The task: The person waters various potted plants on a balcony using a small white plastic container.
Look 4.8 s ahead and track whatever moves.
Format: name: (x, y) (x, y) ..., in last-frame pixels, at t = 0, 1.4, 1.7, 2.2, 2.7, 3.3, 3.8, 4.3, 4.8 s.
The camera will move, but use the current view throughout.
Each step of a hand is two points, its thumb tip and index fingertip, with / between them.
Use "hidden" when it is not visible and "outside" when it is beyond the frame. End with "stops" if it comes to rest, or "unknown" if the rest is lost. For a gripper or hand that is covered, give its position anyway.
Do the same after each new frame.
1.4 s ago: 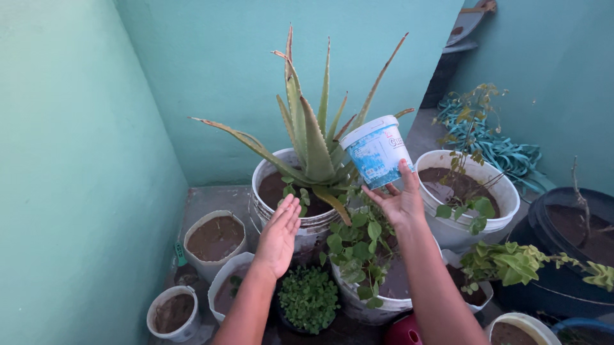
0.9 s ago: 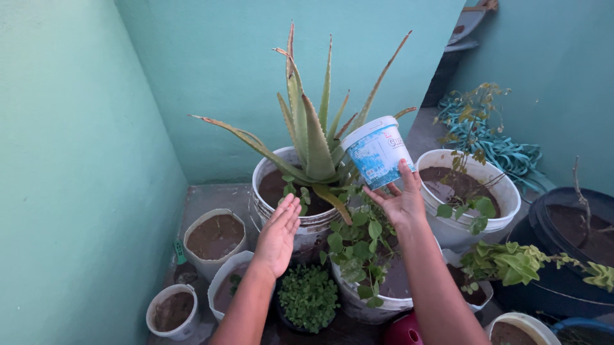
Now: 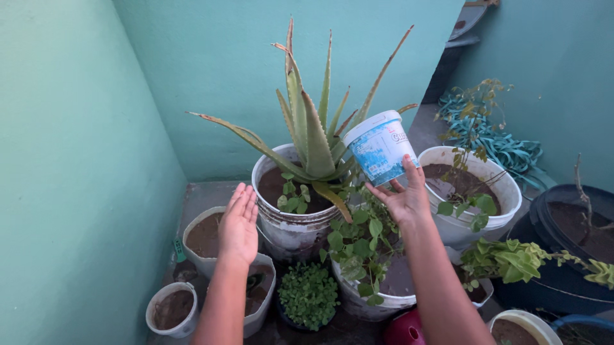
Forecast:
small white plastic tub with blue label: (381, 147) (377, 148) (375, 148) (376, 145) (373, 147) (373, 148) (373, 144) (374, 139) (370, 135)
left hand: (242, 196)/(244, 184) (254, 197)/(256, 186) stops
right hand: (403, 159)/(412, 159) (398, 160)/(408, 161) (397, 160)/(407, 161) (397, 156)/(406, 156) (393, 157)/(402, 159) (392, 158)/(402, 159) (395, 156)/(404, 157) (398, 151)/(403, 152) (391, 144)/(403, 144)

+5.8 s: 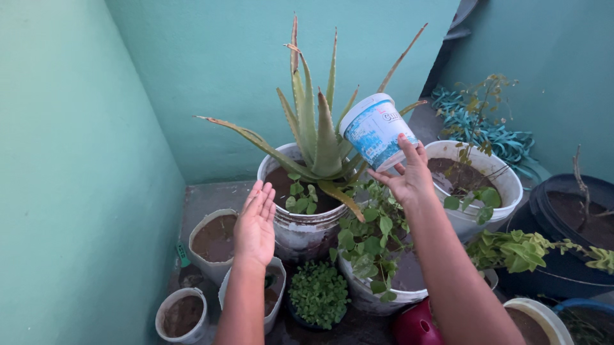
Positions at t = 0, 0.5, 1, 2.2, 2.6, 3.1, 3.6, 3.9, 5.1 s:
right hand: (399, 138)/(413, 139) (398, 136)/(415, 137) (397, 133)/(420, 137) (395, 133)/(420, 135) (395, 134)/(423, 137) (395, 134)/(422, 134) (397, 132)/(424, 132) (395, 131)/(424, 131) (396, 143)/(427, 139)

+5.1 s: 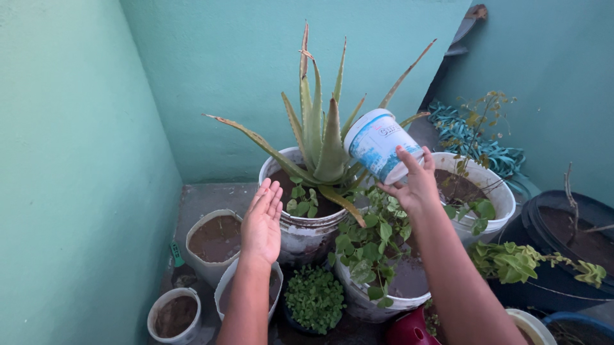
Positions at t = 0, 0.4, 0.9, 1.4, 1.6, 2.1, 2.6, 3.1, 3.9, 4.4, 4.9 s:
small white plastic tub with blue label: (384, 147) (397, 147) (464, 204) outside outside outside outside outside (574, 204) (543, 214) (527, 216)
left hand: (264, 193)/(268, 181) (265, 194)/(268, 181) (320, 227)/(323, 212) (551, 312)/(552, 296) outside outside outside (547, 308)/(537, 286) (444, 286)/(436, 255) (426, 280)/(408, 248) (438, 294)/(428, 260)
right hand: (398, 151)/(427, 149) (420, 157)/(438, 161) (514, 228)/(488, 220) outside outside outside outside outside outside/(589, 212) (585, 232)/(554, 227) (568, 231)/(546, 233)

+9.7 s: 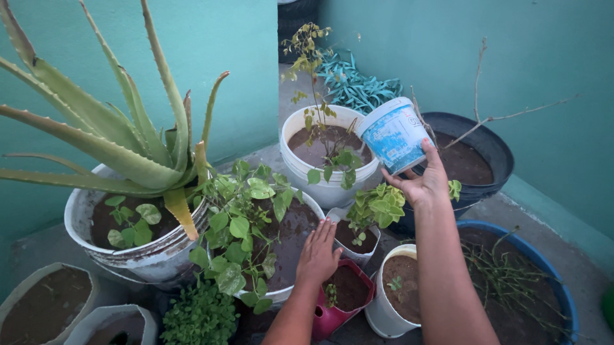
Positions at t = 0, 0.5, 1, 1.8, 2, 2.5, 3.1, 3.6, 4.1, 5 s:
small white plastic tub with blue label: (396, 135) (395, 135) (395, 135) (410, 147) (398, 168) (362, 238) (343, 236) (333, 237) stops
left hand: (340, 249)/(332, 221) (340, 249)/(332, 221) (340, 249)/(332, 221) (332, 256)/(328, 231) (312, 281)/(308, 250) (243, 267)/(245, 245) (238, 272)/(242, 250) stops
right hand: (425, 140)/(422, 148) (424, 140)/(420, 146) (424, 141)/(423, 145) (455, 155)/(420, 154) (445, 176)/(407, 174) (409, 244)/(377, 238) (385, 238)/(362, 234) (374, 237)/(354, 240) (377, 234)/(359, 236) (373, 234)/(359, 234)

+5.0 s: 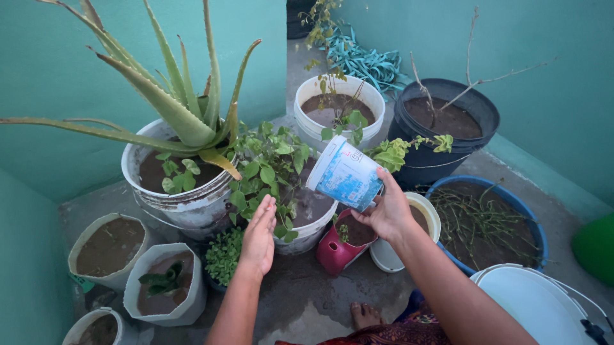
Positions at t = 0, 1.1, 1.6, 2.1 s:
small white plastic tub with blue label: (346, 174) (310, 165) (305, 163) (304, 163)
left hand: (268, 210)/(269, 196) (242, 212)/(243, 201) stops
right hand: (381, 169)/(368, 174) (339, 162)/(350, 154) (333, 161)/(345, 151) (331, 160)/(347, 152)

